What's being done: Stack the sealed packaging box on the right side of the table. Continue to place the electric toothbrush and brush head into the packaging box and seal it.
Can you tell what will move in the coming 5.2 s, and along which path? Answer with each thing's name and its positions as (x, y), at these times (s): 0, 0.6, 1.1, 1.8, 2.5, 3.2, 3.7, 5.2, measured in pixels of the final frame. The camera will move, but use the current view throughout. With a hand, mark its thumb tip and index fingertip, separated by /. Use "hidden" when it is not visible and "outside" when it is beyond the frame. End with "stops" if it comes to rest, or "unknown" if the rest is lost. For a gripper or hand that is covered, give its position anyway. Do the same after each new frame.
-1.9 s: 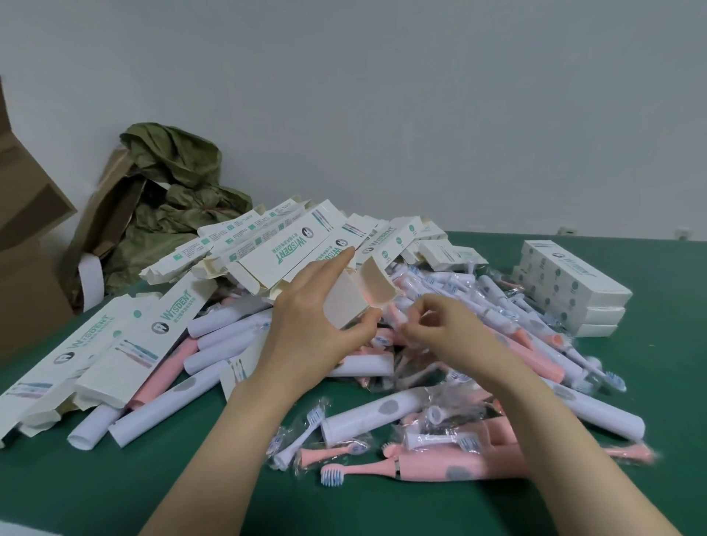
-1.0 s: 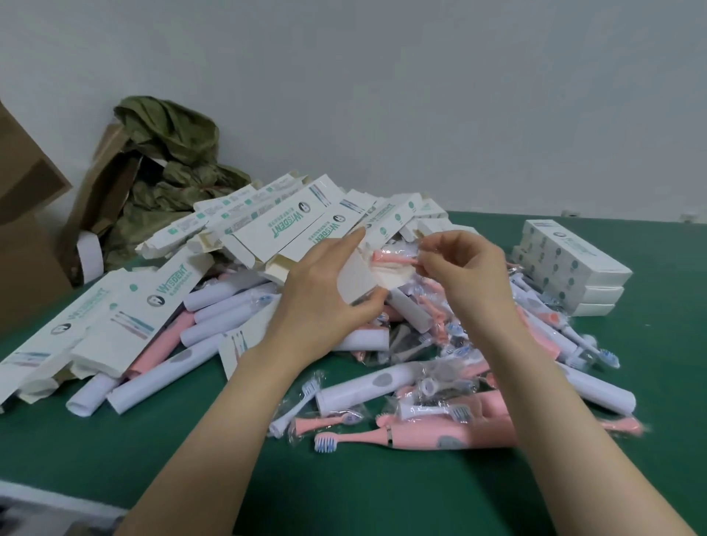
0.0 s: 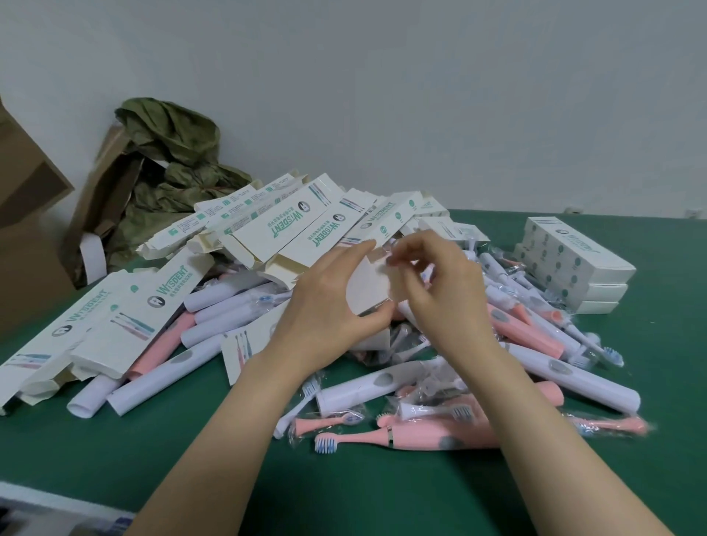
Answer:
white Wisdent toothbrush box: (307, 312) (322, 316) (327, 325) (320, 308) (573, 167) (580, 229) stops
white Wisdent toothbrush box: (285, 220) (285, 220) (285, 220) (285, 220) (285, 220) (285, 220) (292, 212) (366, 230)
left hand: (388, 299)/(372, 238) (412, 277)/(388, 257) (417, 312)/(394, 256) (376, 307)/(370, 252) (398, 314)/(406, 289) (409, 322)/(412, 324) (322, 245)/(296, 224) (322, 139)/(361, 145)
right hand: (401, 262)/(391, 253) (410, 257)/(403, 260) (409, 268)/(387, 257) (398, 270)/(384, 242) (573, 208)/(607, 200) (576, 246)/(617, 252) (438, 268)/(436, 253) (380, 220)/(366, 220)

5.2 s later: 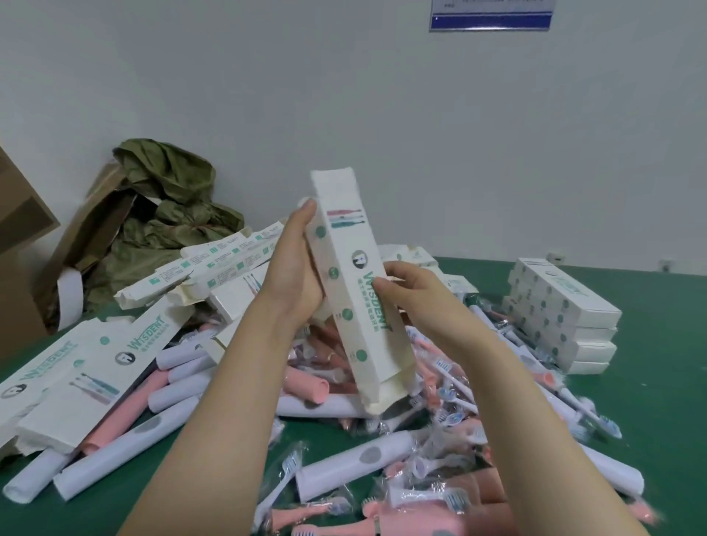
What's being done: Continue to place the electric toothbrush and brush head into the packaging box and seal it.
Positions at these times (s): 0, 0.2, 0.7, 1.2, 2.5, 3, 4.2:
white Wisdent toothbrush box: (356, 290) (347, 288) (362, 255) (401, 235) (346, 240) (340, 288) (304, 322)
left hand: (315, 200)/(353, 206) (297, 206)/(323, 204) (380, 216)/(364, 170) (418, 237)/(402, 216) (353, 245)/(315, 202) (235, 254)/(292, 237) (395, 316)/(390, 318)
right hand: (370, 278)/(357, 278) (376, 268)/(369, 271) (366, 161)/(321, 186) (435, 218)/(393, 220) (455, 240)/(439, 225) (404, 284)/(395, 289) (385, 306)/(374, 315)

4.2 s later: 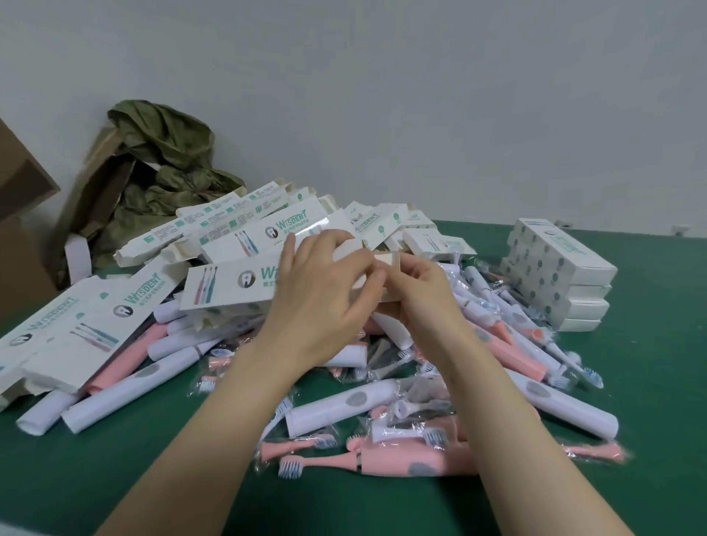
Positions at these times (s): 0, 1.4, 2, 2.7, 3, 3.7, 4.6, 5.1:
white Wisdent toothbrush box: (285, 279) (223, 284) (225, 322) (219, 334) (218, 333) (208, 332) (215, 325) (230, 328)
pink electric toothbrush: hidden (428, 313) (424, 236) (423, 276) (411, 259) (393, 251) hidden hidden
left hand: (375, 270)/(373, 275) (318, 266)/(313, 230) (318, 311)/(307, 258) (311, 305)/(293, 253) (313, 305)/(298, 253) (303, 301)/(284, 246) (303, 287)/(280, 235) (314, 293)/(292, 238)
right hand: (369, 262)/(357, 272) (440, 314)/(437, 318) (464, 194)/(453, 194) (414, 259)/(426, 242) (370, 290)/(386, 285) (405, 250)/(403, 235) (320, 279)/(296, 260) (388, 310)/(401, 319)

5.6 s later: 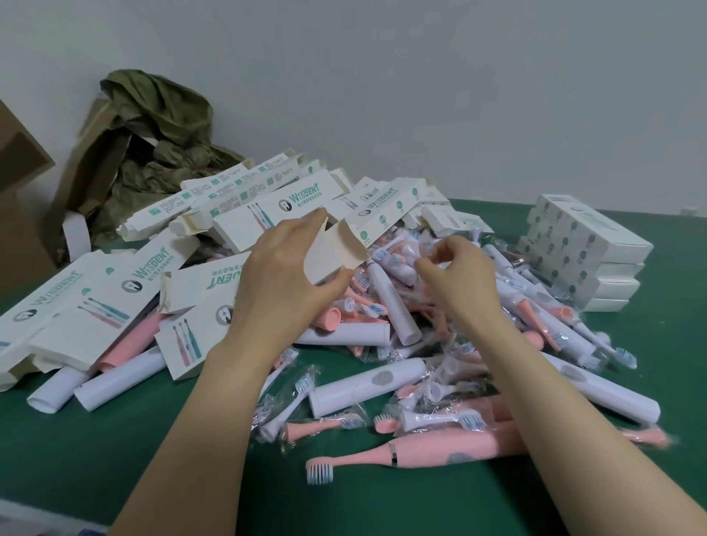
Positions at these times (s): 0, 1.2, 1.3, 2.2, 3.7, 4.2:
white Wisdent toothbrush box: (252, 303) (261, 295) (261, 296) (265, 296) (255, 297) (267, 299)
wrapped pink brush head: (425, 272) (366, 230) (358, 236) hidden hidden hidden
wrapped pink brush head: hidden hidden hidden (367, 310) (371, 237) (363, 240)
left hand: (342, 269)/(321, 210) (350, 269)/(333, 204) (349, 272)/(338, 206) (355, 276)/(332, 209) (350, 265)/(324, 203) (358, 280)/(342, 214)
right hand: (419, 255)/(424, 260) (352, 226)/(366, 220) (339, 237)/(340, 224) (353, 324)/(374, 312) (393, 245)/(386, 249) (386, 235)/(363, 223)

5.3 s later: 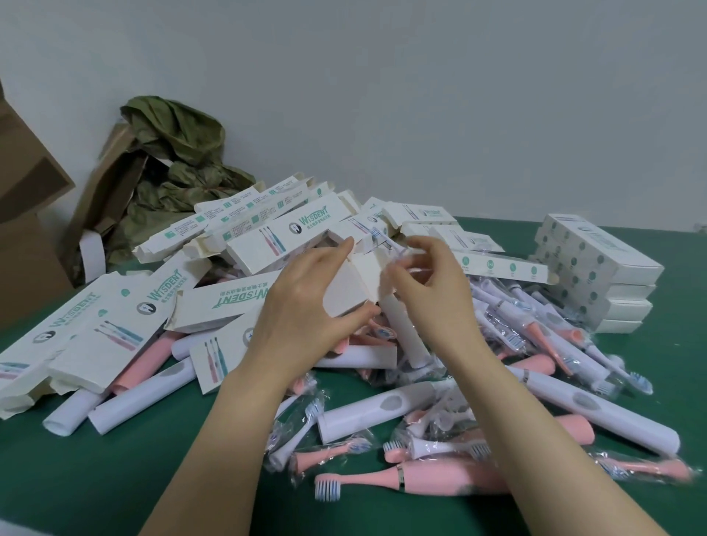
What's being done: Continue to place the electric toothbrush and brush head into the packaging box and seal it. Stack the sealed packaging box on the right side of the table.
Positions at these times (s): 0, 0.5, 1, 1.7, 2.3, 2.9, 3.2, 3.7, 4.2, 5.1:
white Wisdent toothbrush box: (278, 323) (278, 327) (279, 333) (291, 327) (290, 328) (327, 290) (365, 248) (606, 227) (611, 225) (620, 226)
white Wisdent toothbrush box: (489, 265) (489, 265) (489, 265) (489, 265) (489, 265) (489, 265) (489, 265) (489, 265) (501, 258) (418, 195)
left hand: (375, 308)/(347, 235) (375, 288)/(357, 252) (389, 301)/(367, 264) (383, 303)/(354, 252) (364, 289)/(351, 251) (361, 310)/(354, 259) (354, 281)/(365, 211) (390, 295)/(406, 285) (428, 271)/(440, 245) (438, 233)/(403, 109)
right hand: (394, 265)/(394, 241) (375, 261)/(366, 262) (396, 276)/(380, 289) (370, 260)/(351, 241) (361, 257)/(339, 232) (391, 256)/(378, 233) (395, 274)/(406, 209) (608, 226)/(668, 236) (618, 224)/(696, 219) (419, 239)/(425, 186)

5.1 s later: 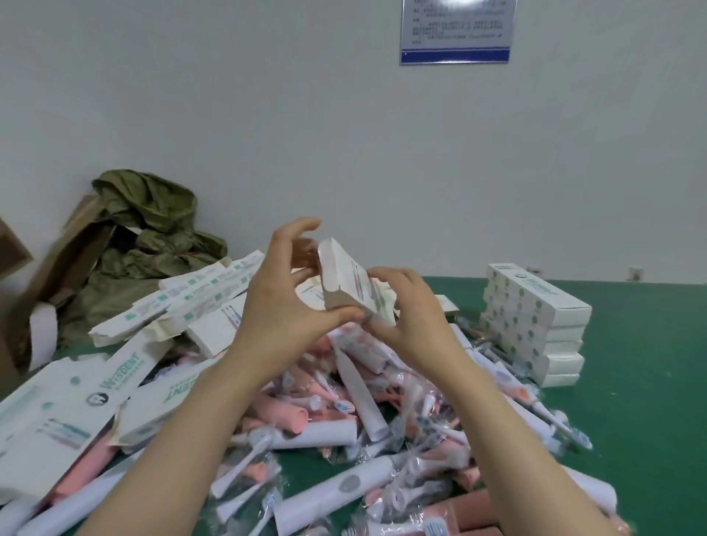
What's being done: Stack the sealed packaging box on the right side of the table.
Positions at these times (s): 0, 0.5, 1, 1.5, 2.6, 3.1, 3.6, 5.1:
white Wisdent toothbrush box: (353, 282) (364, 291) (363, 271) (352, 280) (323, 276) (290, 290) (286, 311) (291, 309)
left hand: (371, 316)/(329, 221) (388, 311)/(385, 268) (397, 284)/(367, 235) (376, 289)/(349, 248) (355, 285)/(319, 229) (288, 278)/(208, 250) (215, 323)/(196, 327) (339, 310)/(327, 259)
right hand: (363, 315)/(364, 267) (371, 320)/(365, 312) (382, 246)/(357, 226) (378, 265)/(365, 227) (391, 246)/(368, 236) (329, 350)/(328, 309) (346, 288)/(359, 262) (338, 270)/(325, 295)

